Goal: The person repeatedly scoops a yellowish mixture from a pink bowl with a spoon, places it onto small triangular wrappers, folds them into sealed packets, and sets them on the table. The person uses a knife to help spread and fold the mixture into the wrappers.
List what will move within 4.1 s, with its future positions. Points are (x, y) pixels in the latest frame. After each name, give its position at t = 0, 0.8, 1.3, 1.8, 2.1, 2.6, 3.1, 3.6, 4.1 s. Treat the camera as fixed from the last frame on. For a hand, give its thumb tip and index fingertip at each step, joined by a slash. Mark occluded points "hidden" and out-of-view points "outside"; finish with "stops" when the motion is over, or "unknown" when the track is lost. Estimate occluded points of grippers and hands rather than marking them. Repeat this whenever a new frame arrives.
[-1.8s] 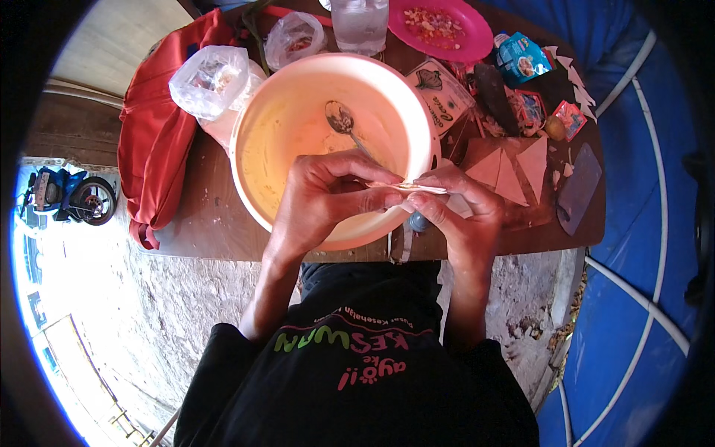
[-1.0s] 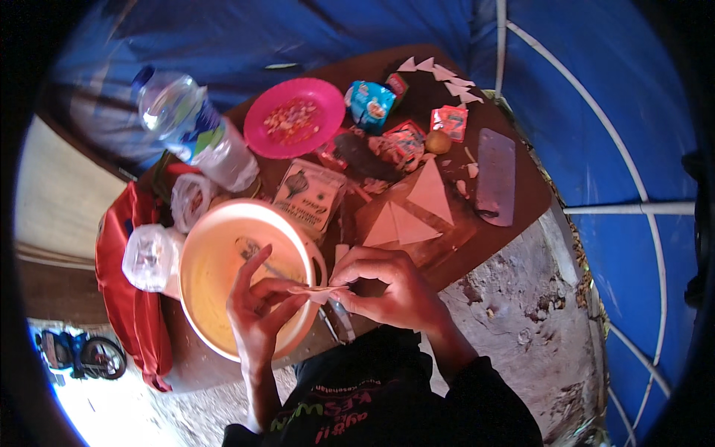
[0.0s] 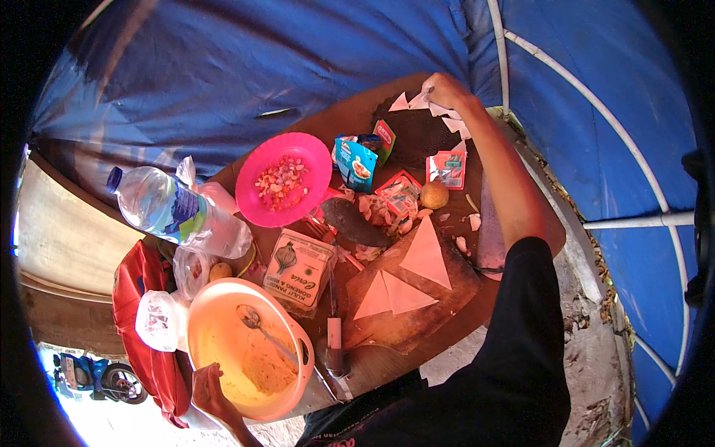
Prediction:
triangular dumpling wrapper: (374, 298) (374, 298) (371, 300) (370, 305) (370, 305) (340, 299) (217, 390) (188, 363) (196, 359)
knife with pink and grey handle: (334, 325) (334, 325) (334, 325) (334, 325) (334, 325) (334, 325) (334, 325) (334, 325) (345, 313)
left hand: (213, 368)/(217, 371) (214, 365)/(224, 363) (182, 373)/(200, 381) (185, 383)/(185, 374) (196, 376)/(178, 367) (184, 374)/(179, 354) (205, 387)/(211, 379) (187, 368)/(189, 358) (200, 360)/(204, 357)
right hand: (427, 97)/(424, 95) (407, 288)/(413, 275) (376, 307)/(381, 271) (378, 306)/(375, 293) (381, 307)/(377, 295) (358, 280)/(346, 263) (248, 374)/(240, 357) (346, 330)/(359, 307) (347, 323)/(363, 307)

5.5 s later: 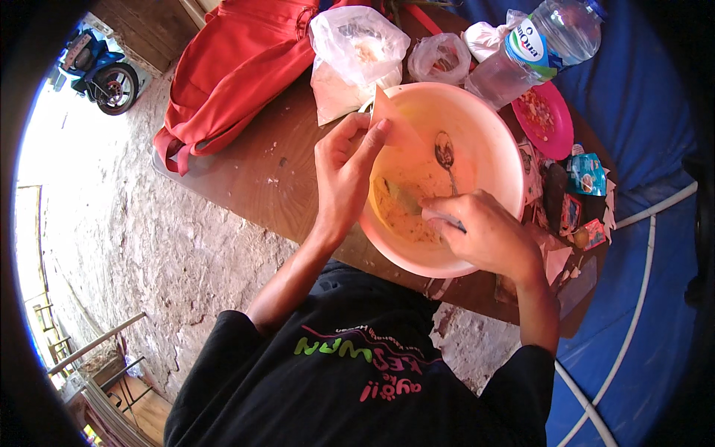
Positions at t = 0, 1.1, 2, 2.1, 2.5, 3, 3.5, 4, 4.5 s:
triangular dumpling wrapper: (392, 122) (463, 168) (463, 189) (461, 187) (463, 194) (462, 194) (467, 184) (468, 193) (468, 200)
knife with pink and grey handle: (430, 213) (513, 229) (523, 234) (535, 236) (512, 229) (514, 234) (506, 243) (491, 246) (495, 256)
left hand: (385, 122)/(391, 130) (459, 164)/(473, 159) (453, 189)/(470, 176) (450, 186)/(467, 174) (456, 192)/(472, 183) (454, 195)/(469, 179) (456, 184)/(471, 171) (443, 175)/(466, 182) (436, 180)/(461, 186)
right hand: (440, 222)/(431, 208) (516, 251)/(513, 223) (523, 252)/(532, 229) (532, 253)/(545, 230) (504, 247)/(520, 221) (507, 251)/(522, 225) (501, 263)/(516, 235) (481, 265)/(500, 239) (491, 274)/(503, 248)

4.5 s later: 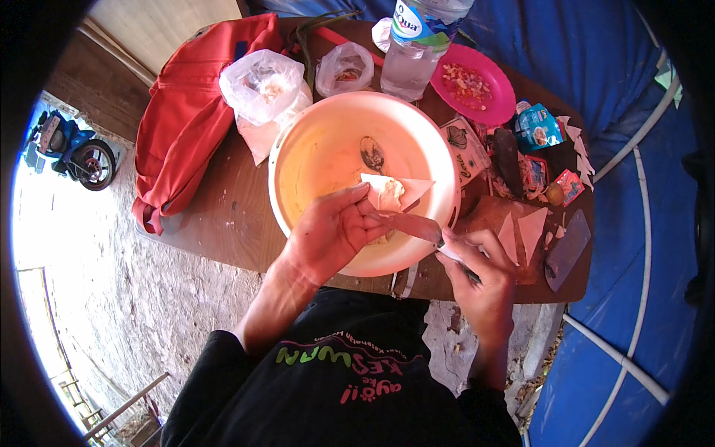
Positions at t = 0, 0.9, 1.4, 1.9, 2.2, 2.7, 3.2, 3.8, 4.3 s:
triangular dumpling wrapper: (393, 193) (310, 147) (303, 146) (335, 163) (342, 173) (348, 178) (325, 170) (338, 175) (315, 169)
knife with pink and grey handle: (439, 240) (374, 232) (376, 236) (435, 192) (431, 194) (433, 190) (452, 188) (422, 193) (449, 202)
left hand: (355, 184)/(382, 182) (282, 147)/(306, 127) (278, 146)/(302, 121) (300, 149)/(327, 135) (313, 157)/(343, 146) (315, 158)/(347, 147) (292, 149)/(322, 136) (314, 156)/(343, 145) (280, 154)/(311, 136)
right hand: (445, 259)/(445, 230) (389, 237)/(383, 233) (387, 238)/(382, 234) (444, 210)/(439, 182) (440, 210)/(429, 185) (443, 209)/(431, 188) (457, 209)/(449, 182) (434, 217)/(421, 194) (453, 222)/(448, 195)

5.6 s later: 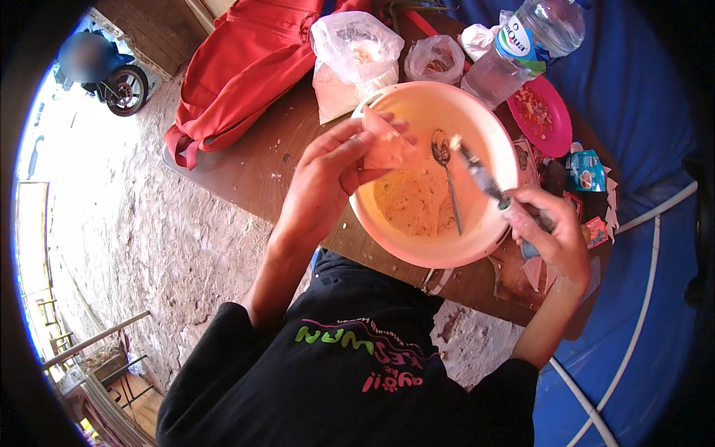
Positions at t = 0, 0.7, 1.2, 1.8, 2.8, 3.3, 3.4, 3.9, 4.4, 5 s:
triangular dumpling wrapper: (385, 142) (445, 207) (438, 215) (447, 222) (426, 179) (456, 191) (467, 205) (484, 246) (484, 238) (489, 241)
knife with pink and grey handle: (502, 201) (512, 199) (528, 200) (512, 207) (542, 251) (547, 235) (561, 241) stops
left hand: (367, 132)/(390, 120) (433, 185)/(455, 179) (428, 195)/(448, 186) (433, 202)/(456, 195) (410, 163)/(427, 158) (441, 172)/(458, 172) (458, 180)/(476, 185) (480, 214)/(485, 227) stops
right hand: (507, 214)/(496, 201) (503, 215)/(509, 196) (514, 215)/(521, 195) (495, 219)/(501, 198) (529, 260)/(530, 250) (533, 239)/(543, 237) (525, 246)/(543, 228) (469, 269)/(493, 224) (469, 258)/(493, 229) (482, 251)/(496, 240)

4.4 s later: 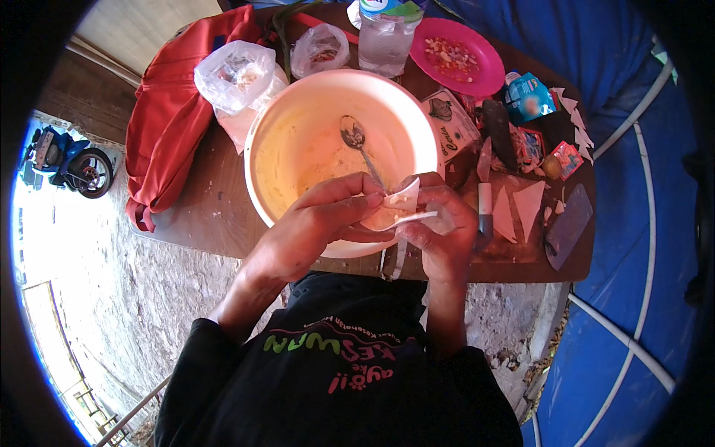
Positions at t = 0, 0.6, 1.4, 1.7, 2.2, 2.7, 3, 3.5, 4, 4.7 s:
triangular dumpling wrapper: (397, 210) (404, 211) (406, 209) (409, 209) (415, 199) (409, 195) (405, 200) (391, 184) (376, 172) (398, 208)
left hand: (374, 190)/(387, 205) (377, 189)/(398, 202) (374, 187)/(383, 218) (368, 183)/(380, 218) (380, 205)/(391, 192) (387, 206)/(390, 189) (383, 209)/(388, 190) (375, 195)/(377, 178) (369, 188)/(368, 167) (374, 215)/(365, 166)
right hand: (391, 235)/(407, 197) (402, 224)/(415, 207) (405, 215)/(426, 211) (406, 214)/(425, 213) (413, 207)/(432, 207) (416, 214)/(424, 197) (419, 215)/(425, 198) (399, 210)/(411, 178) (388, 200)/(398, 174) (399, 224)/(406, 209)

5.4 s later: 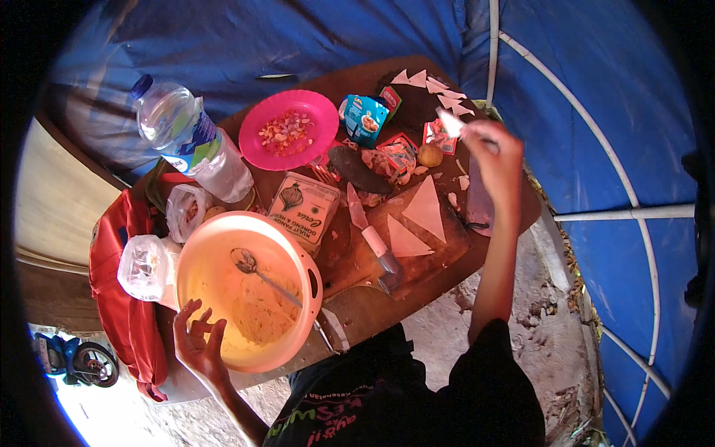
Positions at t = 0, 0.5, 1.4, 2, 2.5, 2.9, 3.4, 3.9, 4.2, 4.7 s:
triangular dumpling wrapper: (450, 123) (418, 80) hidden hidden hidden hidden hidden hidden hidden hidden
triangular dumpling wrapper: (406, 240) (406, 240) (406, 240) (406, 240) (401, 238) (383, 235) (209, 347) (188, 315) stops
knife with pink and grey handle: (369, 232) (369, 232) (369, 232) (369, 232) (369, 232) (369, 232) (369, 232) (389, 226) (356, 222) (259, 313)
left hand: (217, 320)/(191, 302) (203, 316)/(195, 308) (210, 317)/(216, 315) (169, 346)/(183, 366) (177, 334)/(187, 337) (188, 336)/(190, 335) (211, 345)/(218, 337) (183, 317)/(186, 311) (192, 311)/(194, 306) (193, 311)/(201, 304)
right hand: (465, 135)/(464, 128) (413, 82)/(410, 80) (444, 163)/(439, 161) (410, 223)/(421, 215) (409, 236)/(419, 230) (396, 227)/(408, 225) (244, 343)/(242, 335) (396, 255)/(404, 247) (368, 263)/(369, 233) (266, 316)/(257, 305)

